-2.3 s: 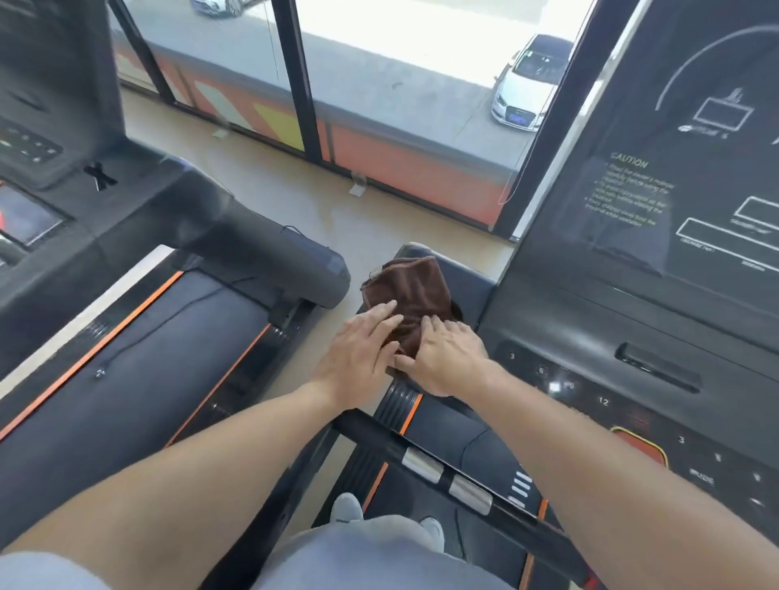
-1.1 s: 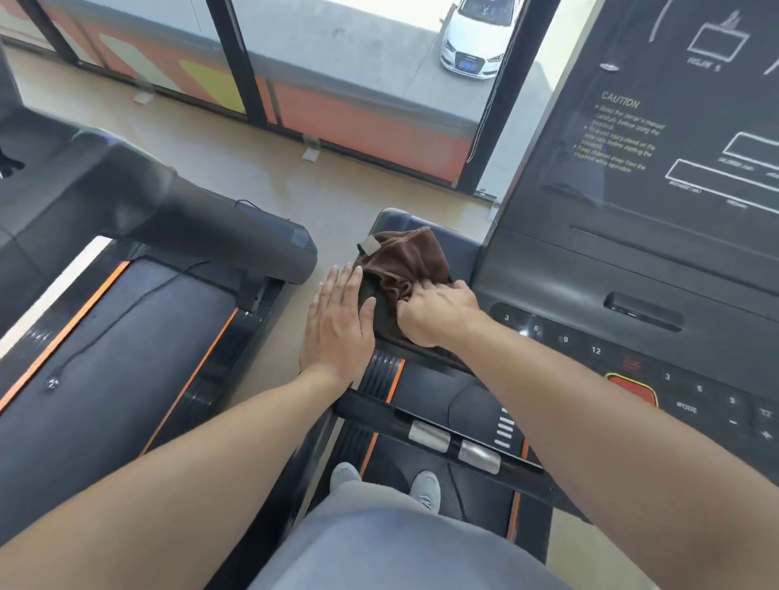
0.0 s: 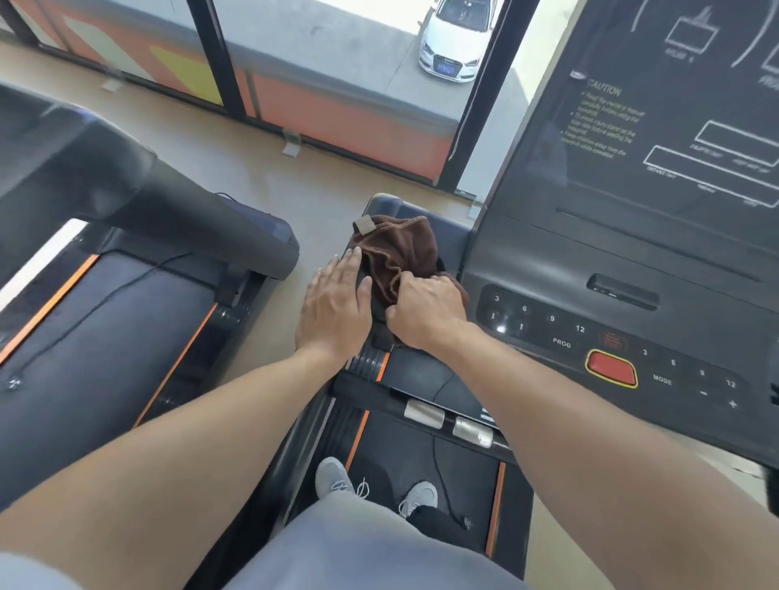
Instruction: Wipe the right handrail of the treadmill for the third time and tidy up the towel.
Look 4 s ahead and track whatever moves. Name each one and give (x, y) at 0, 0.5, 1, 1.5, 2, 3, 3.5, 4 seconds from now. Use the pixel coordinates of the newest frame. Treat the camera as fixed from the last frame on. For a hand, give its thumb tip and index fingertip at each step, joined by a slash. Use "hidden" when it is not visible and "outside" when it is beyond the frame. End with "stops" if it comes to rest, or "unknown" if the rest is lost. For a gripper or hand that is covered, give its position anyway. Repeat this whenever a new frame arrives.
brown towel: (403, 258) (410, 411) (396, 410) (356, 388) (370, 403) (452, 449) (348, 381) (461, 436)
left hand: (363, 279)/(354, 249) (377, 381)/(374, 352) (352, 429)/(344, 392) (304, 356)/(270, 340) (308, 357)/(275, 337) (305, 356)/(285, 360) (304, 357)/(284, 357) (307, 382)/(322, 344)
right hand: (398, 305)/(406, 293) (408, 409)/(393, 397) (419, 473)/(398, 410) (350, 431)/(377, 371) (376, 426)/(385, 400) (474, 467)/(467, 475) (347, 397)/(363, 367) (491, 468)/(495, 428)

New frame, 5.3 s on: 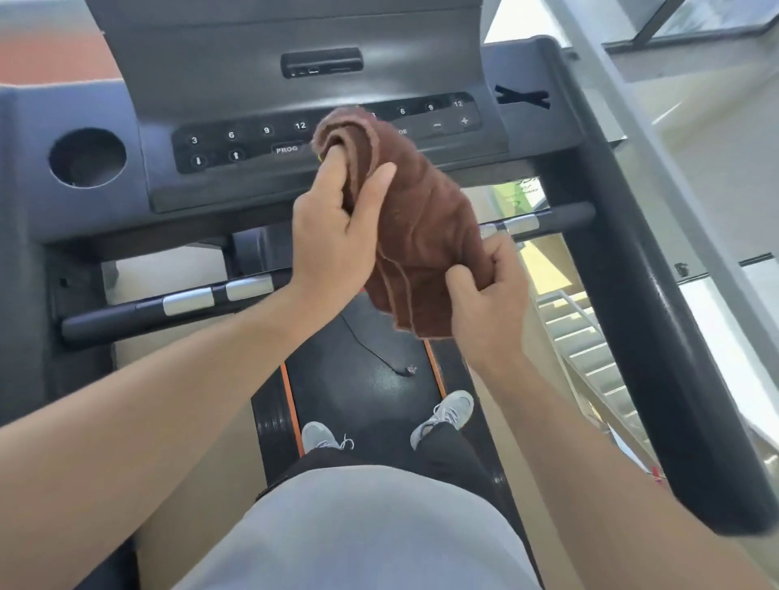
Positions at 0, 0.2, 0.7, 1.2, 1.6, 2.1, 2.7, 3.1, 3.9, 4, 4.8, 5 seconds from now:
brown towel: (414, 225) (447, 229) (411, 272) (388, 262) (386, 260) (389, 262) (392, 265) (386, 259) (474, 245) (415, 252) (417, 251) (389, 258)
left hand: (379, 167)/(367, 179) (404, 184)/(402, 189) (352, 212)/(348, 237) (356, 215)/(350, 238) (350, 218)/(346, 241) (353, 220)/(351, 242) (355, 219)/(351, 242) (357, 218)/(354, 241) (354, 219)/(353, 240) (354, 217)/(352, 238) (358, 216)/(355, 240) (362, 212)/(351, 213)
right hand: (457, 274)/(474, 279) (485, 265)/(504, 247) (415, 264)/(404, 241) (405, 266)/(405, 244) (407, 271)/(406, 246) (400, 266)/(410, 242) (403, 272)/(403, 250) (412, 263)/(409, 246) (472, 263)/(474, 233) (421, 277)/(409, 238) (437, 270)/(434, 236) (419, 268)/(401, 238)

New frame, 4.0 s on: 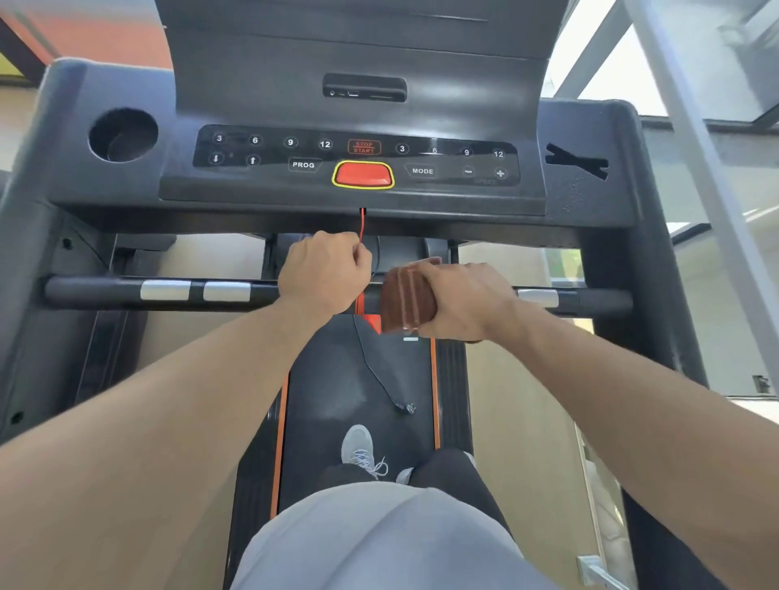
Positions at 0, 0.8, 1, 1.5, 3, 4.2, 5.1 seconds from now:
brown towel: (410, 298) (417, 297) (385, 296) (560, 305) outside (644, 368) (627, 285)
left hand: (356, 246)/(346, 267) (359, 247)/(349, 270) (363, 243)/(354, 242) (391, 245)/(385, 208) outside (658, 278)/(652, 258) (569, 266)/(570, 216)
right hand: (407, 327)/(409, 281) (433, 322)/(439, 286) (415, 315)/(403, 279) (591, 328)/(617, 259) outside (678, 334)/(709, 310) (639, 241)/(684, 208)

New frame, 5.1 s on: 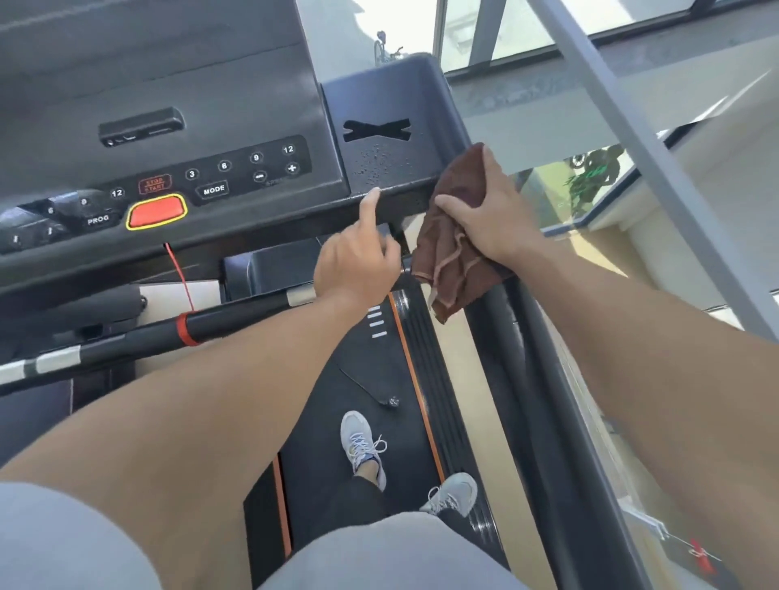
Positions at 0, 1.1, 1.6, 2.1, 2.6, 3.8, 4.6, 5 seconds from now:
brown towel: (458, 237) (419, 168) (401, 130) (388, 111) (393, 153) (363, 177) (358, 165) (335, 172)
left hand: (385, 237)/(372, 188) (371, 210)/(346, 170) (357, 183)/(328, 148) (342, 35)/(326, 21) (335, 43)/(355, 65) (250, 68)/(277, 84) (273, 76)/(296, 88) (258, 45)/(285, 61)
right hand: (441, 193)/(489, 143) (382, 163)/(382, 132) (353, 126)/(355, 93) (337, 63)/(346, 70) (355, 200)/(353, 129) (328, 230)/(352, 143) (334, 221)/(360, 133) (279, 184)/(305, 141)

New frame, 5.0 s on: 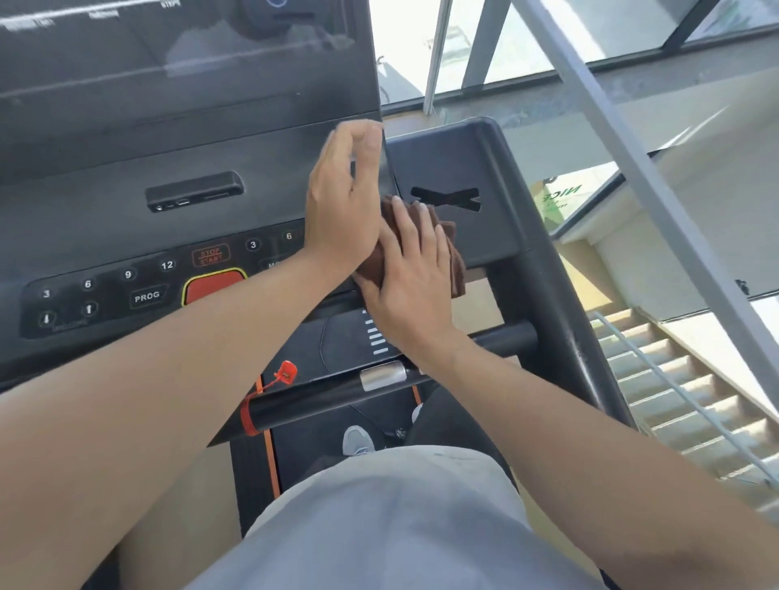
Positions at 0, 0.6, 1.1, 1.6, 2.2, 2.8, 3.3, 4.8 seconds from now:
brown towel: (414, 249) (463, 143) (466, 135) (494, 231) (446, 251) (299, 428) (203, 455) outside
left hand: (365, 134)/(381, 144) (430, 109)/(422, 95) (441, 135)/(425, 113) (437, 121)/(427, 107) (348, 249)/(365, 238) (222, 507)/(235, 477) (55, 550)/(79, 531) outside
right hand: (356, 263)/(381, 215) (409, 110)/(422, 104) (443, 94)/(454, 96) (442, 224)/(432, 191) (428, 251)/(414, 222) (281, 485)/(267, 425) (154, 512)/(162, 439) outside

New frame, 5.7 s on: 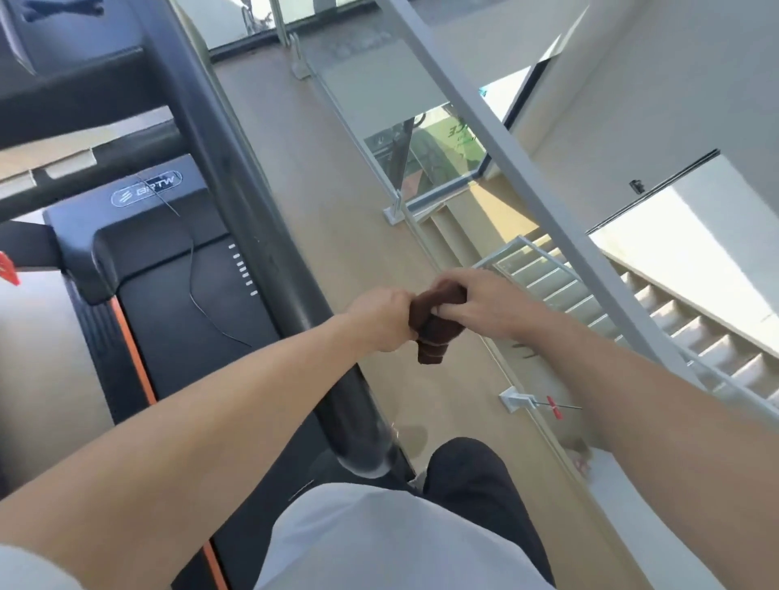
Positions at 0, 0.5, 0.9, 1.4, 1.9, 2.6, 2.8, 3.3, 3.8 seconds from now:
brown towel: (436, 320) (401, 315) (421, 279) (364, 175) (341, 81) outside outside outside outside
left hand: (415, 328)/(409, 319) (402, 303)/(393, 301) (391, 283)/(380, 280) (332, 176)/(319, 160) (311, 96)/(291, 84) outside outside outside outside
right hand: (439, 308)/(431, 301) (423, 304)/(410, 291) (440, 271)/(438, 259) (399, 182)/(399, 173) (367, 69)/(370, 57) outside outside outside outside

